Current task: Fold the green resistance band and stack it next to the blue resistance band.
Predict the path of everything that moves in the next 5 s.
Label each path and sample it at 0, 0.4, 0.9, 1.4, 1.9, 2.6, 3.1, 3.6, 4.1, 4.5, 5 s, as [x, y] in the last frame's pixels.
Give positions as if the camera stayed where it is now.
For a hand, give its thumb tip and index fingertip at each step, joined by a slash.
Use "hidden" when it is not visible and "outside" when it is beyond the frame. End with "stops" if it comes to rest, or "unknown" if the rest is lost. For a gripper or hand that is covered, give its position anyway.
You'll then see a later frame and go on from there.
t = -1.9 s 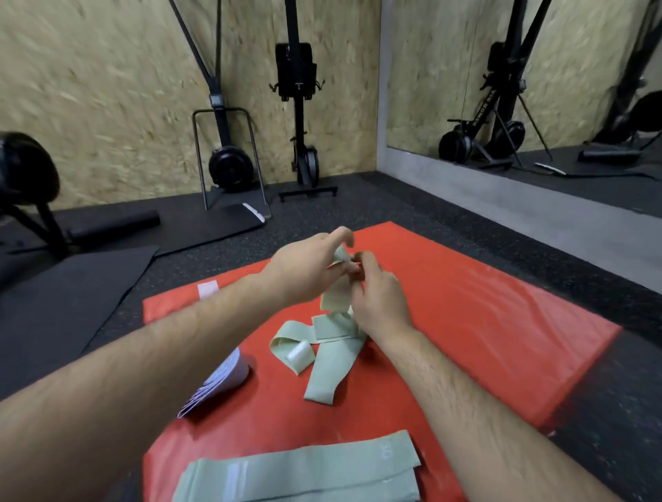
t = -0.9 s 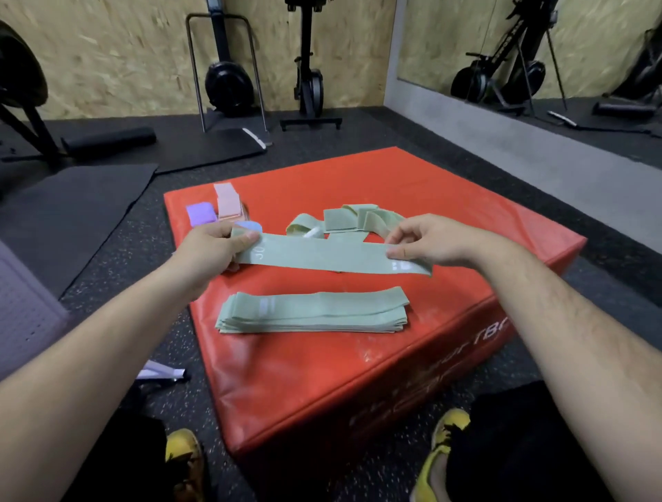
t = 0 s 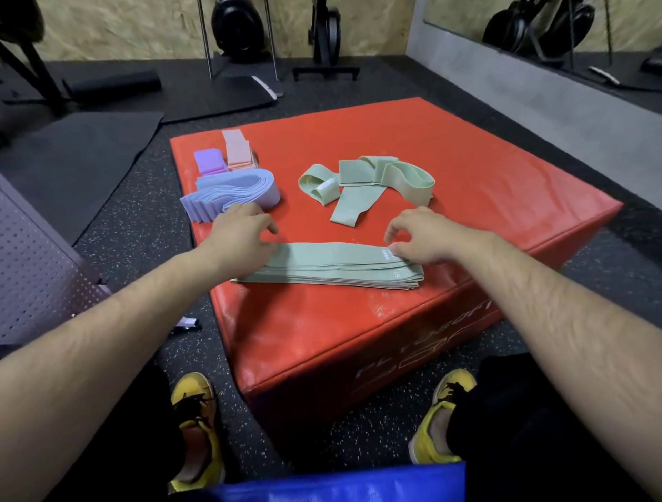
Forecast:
green resistance band: [333, 254] [350, 255] [352, 259] [350, 265] [337, 259] stops
green resistance band: [358, 201] [358, 201] [358, 201] [358, 201] [358, 201] [360, 196] [360, 156] [338, 162] [335, 156] [331, 137] [347, 142]
left hand: [280, 245]/[272, 234] [340, 269]/[337, 251] [340, 287]/[338, 256] [337, 286]/[342, 252] [362, 240]/[351, 220] [349, 207]/[344, 208] [353, 143]/[340, 138] [334, 151]/[334, 154] [303, 123]/[305, 128] [281, 112]/[285, 115] [275, 124]/[279, 127]
right hand: [389, 250]/[386, 245] [368, 271]/[367, 253] [368, 290]/[373, 256] [367, 288]/[364, 256] [356, 241]/[358, 229] [371, 214]/[367, 203] [365, 150]/[369, 156] [345, 170]/[341, 145] [353, 181]/[358, 178] [373, 166]/[377, 169] [403, 169]/[409, 171]

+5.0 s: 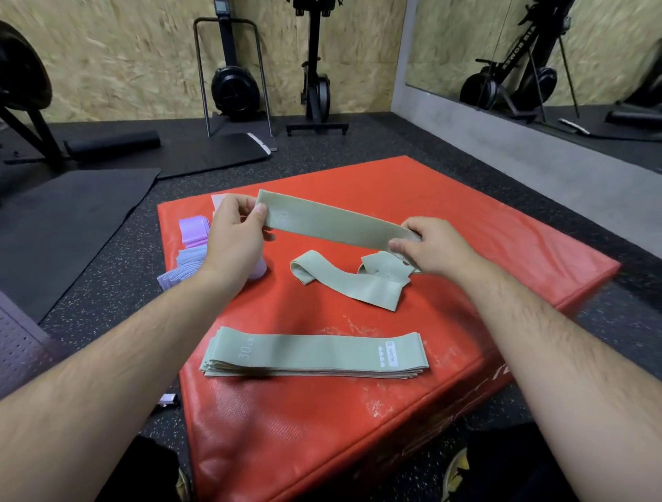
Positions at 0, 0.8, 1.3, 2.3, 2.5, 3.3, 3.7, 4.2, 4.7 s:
green resistance band: [333, 223] [319, 343] [310, 358] [322, 359] [322, 359] [322, 359] [322, 359] [322, 359] hidden
green resistance band: [346, 282] [346, 282] [346, 282] [353, 285] [366, 289] [302, 256] [295, 249] [323, 306] [316, 344]
left hand: [258, 206]/[261, 210] [224, 318]/[233, 311] [228, 338]/[231, 332] [362, 318]/[359, 290] [371, 312]/[365, 284] [283, 242]/[291, 236] [219, 223]/[224, 199] [231, 293]/[230, 280] [231, 335]/[233, 322]
right hand: [393, 243]/[399, 245] [404, 328]/[395, 319] [397, 347]/[390, 341] [387, 298]/[386, 296] [395, 290]/[390, 292] [301, 277]/[304, 270] [351, 281]/[358, 274] [403, 309]/[394, 294] [395, 342]/[385, 332]

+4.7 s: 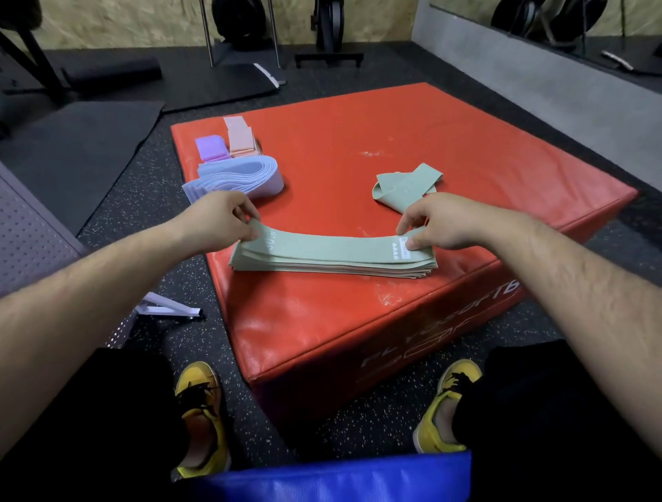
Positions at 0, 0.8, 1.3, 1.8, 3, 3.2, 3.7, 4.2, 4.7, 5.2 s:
green resistance band: [410, 186] [410, 186] [410, 186] [401, 185] [355, 153] [355, 143] [354, 181] [339, 161] [334, 146] [341, 202]
left hand: [255, 234]/[257, 222] [334, 278]/[331, 232] [358, 243]/[354, 209] [378, 208]/[380, 180] [360, 163]/[353, 153] [356, 143]/[333, 145] [327, 154]/[333, 154] [293, 124]/[297, 129] [259, 121]/[261, 124] [255, 180]/[257, 181]
right hand: [406, 245]/[398, 237] [354, 277]/[347, 235] [355, 232]/[353, 207] [397, 208]/[390, 186] [357, 154]/[353, 157] [356, 156]/[355, 149] [343, 155]/[331, 141] [376, 183]/[379, 179] [413, 159]/[414, 161] [431, 204]/[428, 200]

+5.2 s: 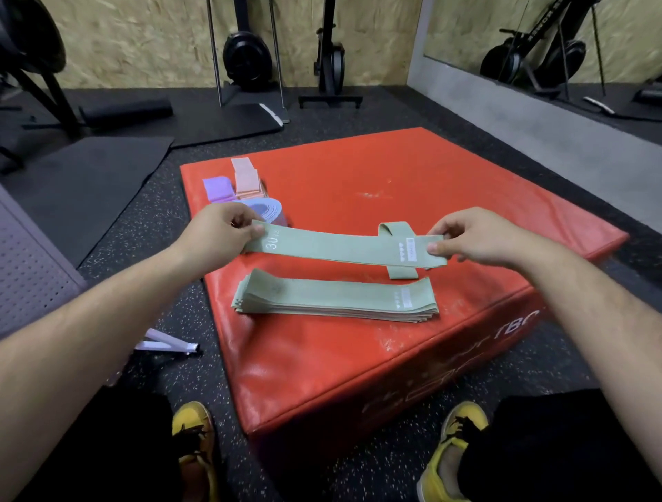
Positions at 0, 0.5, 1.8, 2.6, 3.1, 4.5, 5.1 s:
green resistance band: [343, 247] [339, 286] [348, 293] [348, 293] [348, 293] [348, 293] hidden
green resistance band: [398, 233] [398, 233] [398, 233] [407, 244] [388, 229] [342, 227] [340, 292]
left hand: [261, 226]/[263, 227] [261, 265]/[259, 262] [339, 253]/[334, 241] [400, 243]/[396, 241] [364, 208]/[367, 206] [268, 203]/[266, 193] [269, 267]/[269, 258]
right hand: [431, 250]/[428, 246] [424, 283]/[419, 275] [396, 259]/[398, 264] [421, 244]/[429, 253] [369, 203]/[364, 217] [412, 234]/[415, 232] [408, 278]/[409, 274]

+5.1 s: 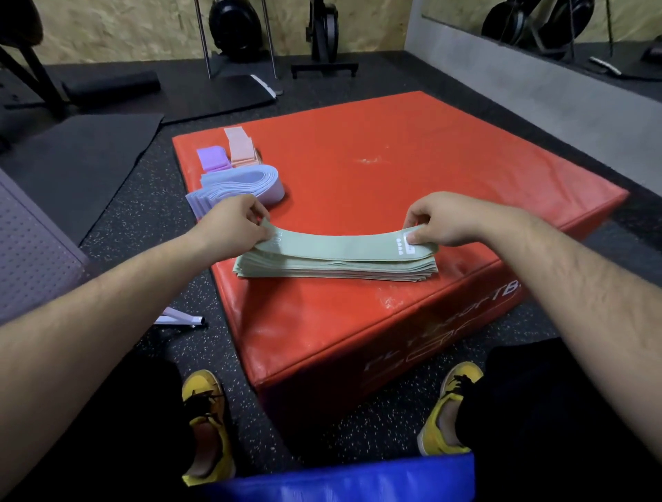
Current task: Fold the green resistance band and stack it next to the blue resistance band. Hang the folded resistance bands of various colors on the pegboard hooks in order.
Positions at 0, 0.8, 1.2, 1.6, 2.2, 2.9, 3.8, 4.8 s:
stack of green resistance bands: [336, 266] [341, 260] [342, 260] [341, 259] [364, 259] [363, 259] [345, 240] [290, 101]
left hand: [269, 230]/[268, 221] [327, 257]/[321, 230] [337, 280]/[332, 247] [338, 278]/[331, 246] [363, 271]/[355, 257] [359, 271]/[356, 257] [355, 263]/[345, 230] [298, 120]/[285, 72]
right hand: [407, 238]/[408, 234] [363, 266]/[360, 228] [346, 286]/[348, 247] [346, 282]/[351, 252] [410, 255]/[424, 263] [400, 255]/[409, 255] [381, 196]/[381, 194] [303, 141]/[303, 87]

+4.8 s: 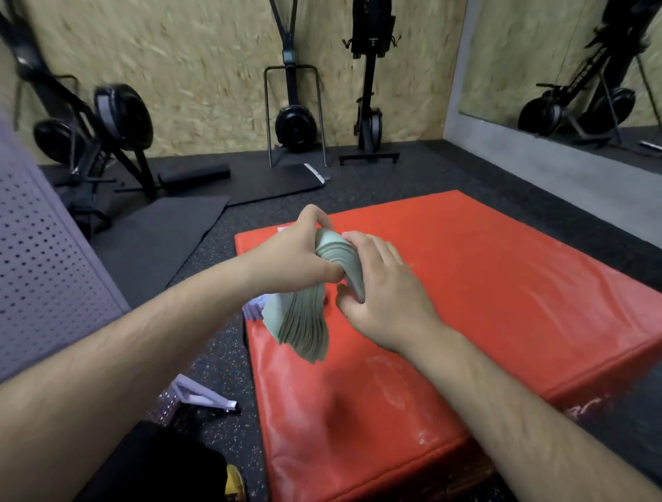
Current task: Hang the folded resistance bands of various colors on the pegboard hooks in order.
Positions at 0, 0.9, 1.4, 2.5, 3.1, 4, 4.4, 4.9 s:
stack of green resistance bands: [333, 252] [98, 176] [76, 183] [84, 176] [75, 166] [55, 147] outside outside
left hand: [338, 271]/[331, 233] [107, 211]/[73, 143] [66, 195]/[65, 167] [72, 218]/[57, 134] [78, 187]/[82, 165] [71, 182]/[49, 167] outside outside
right hand: [341, 291]/[344, 242] [137, 184]/[134, 160] [109, 194]/[114, 177] [103, 155]/[88, 183] [106, 175]/[108, 203] [94, 155]/[87, 139] [17, 47]/[7, 36] [25, 88]/[7, 75]

